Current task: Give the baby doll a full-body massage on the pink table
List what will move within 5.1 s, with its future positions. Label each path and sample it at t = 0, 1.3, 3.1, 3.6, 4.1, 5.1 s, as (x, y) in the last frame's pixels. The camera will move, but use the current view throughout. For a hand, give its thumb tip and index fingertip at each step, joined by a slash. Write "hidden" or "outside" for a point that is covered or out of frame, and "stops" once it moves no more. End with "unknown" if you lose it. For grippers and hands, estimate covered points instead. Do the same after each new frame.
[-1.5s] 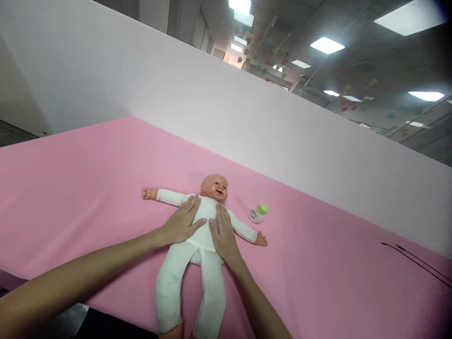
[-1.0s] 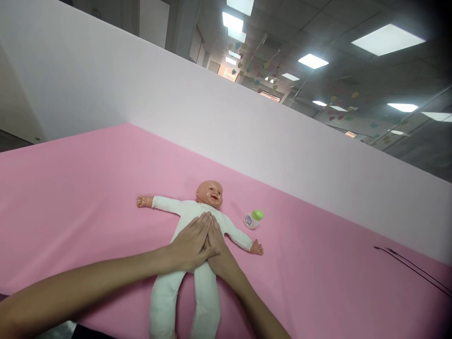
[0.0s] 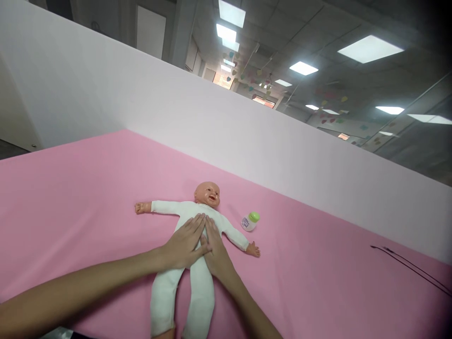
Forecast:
left hand: (211, 247)/(209, 220) (195, 234)/(192, 211) unknown
right hand: (201, 235)/(204, 217) (209, 237)/(217, 221) (250, 242)/(253, 243) (256, 234)/(254, 236) (251, 224)/(244, 223) (256, 227)/(251, 228)

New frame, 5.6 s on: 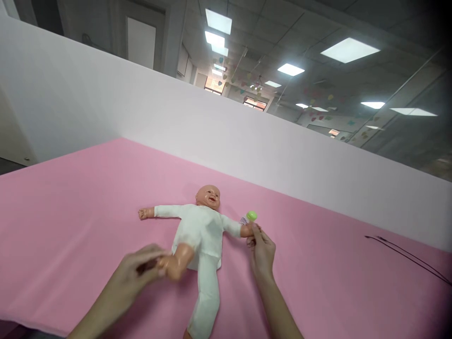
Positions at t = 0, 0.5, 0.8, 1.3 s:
left hand: (168, 265)/(171, 264) (170, 252)/(172, 257) (181, 230)/(183, 238) (158, 276)/(161, 282)
right hand: (251, 225)/(248, 227) (237, 225)/(233, 225) (232, 227)/(229, 228) (255, 225)/(255, 227)

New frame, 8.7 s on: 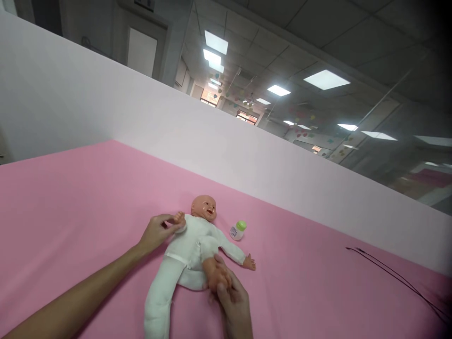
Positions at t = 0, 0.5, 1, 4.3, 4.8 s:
baby doll in white outfit: (191, 248) (191, 251) (192, 250) (188, 267) (188, 252)
left hand: (182, 223)/(179, 225) (152, 205)/(147, 206) (185, 203)/(181, 193) unknown

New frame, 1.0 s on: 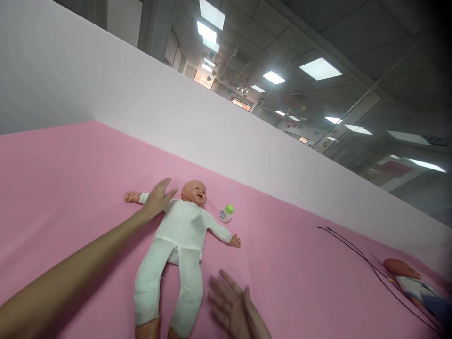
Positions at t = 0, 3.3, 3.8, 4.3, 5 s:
baby doll in white outfit: (183, 232) (179, 247) (180, 234) stops
right hand: (247, 285)/(220, 275) (207, 210)/(203, 197) (200, 212)/(196, 206) (203, 226)/(196, 223) (202, 231)/(207, 219)

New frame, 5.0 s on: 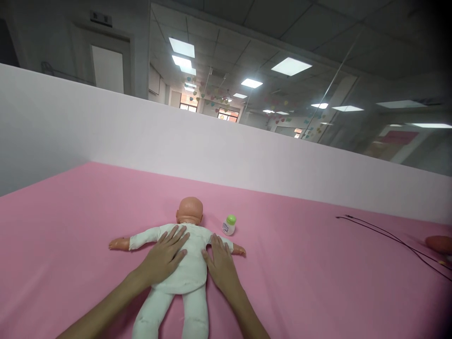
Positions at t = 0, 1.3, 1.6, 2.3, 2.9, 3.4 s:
left hand: (186, 252)/(192, 235) (214, 210)/(233, 219) (189, 221)/(204, 214) (189, 249)/(188, 230) (177, 243)/(172, 228) (178, 230)/(180, 235)
right hand: (203, 251)/(208, 236) (203, 230)/(210, 210) (182, 244)/(195, 215) (186, 248)/(187, 228) (190, 245)/(199, 230) (194, 230)/(191, 234)

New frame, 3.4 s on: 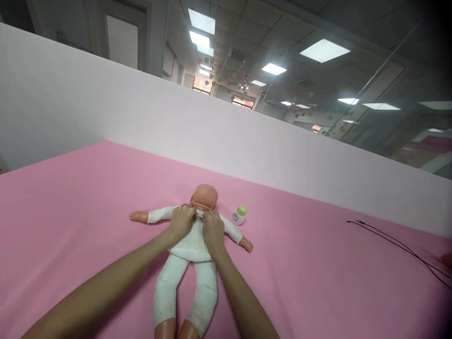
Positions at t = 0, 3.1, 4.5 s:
right hand: (206, 216)/(202, 219) (206, 220)/(202, 225) (201, 251)/(196, 256)

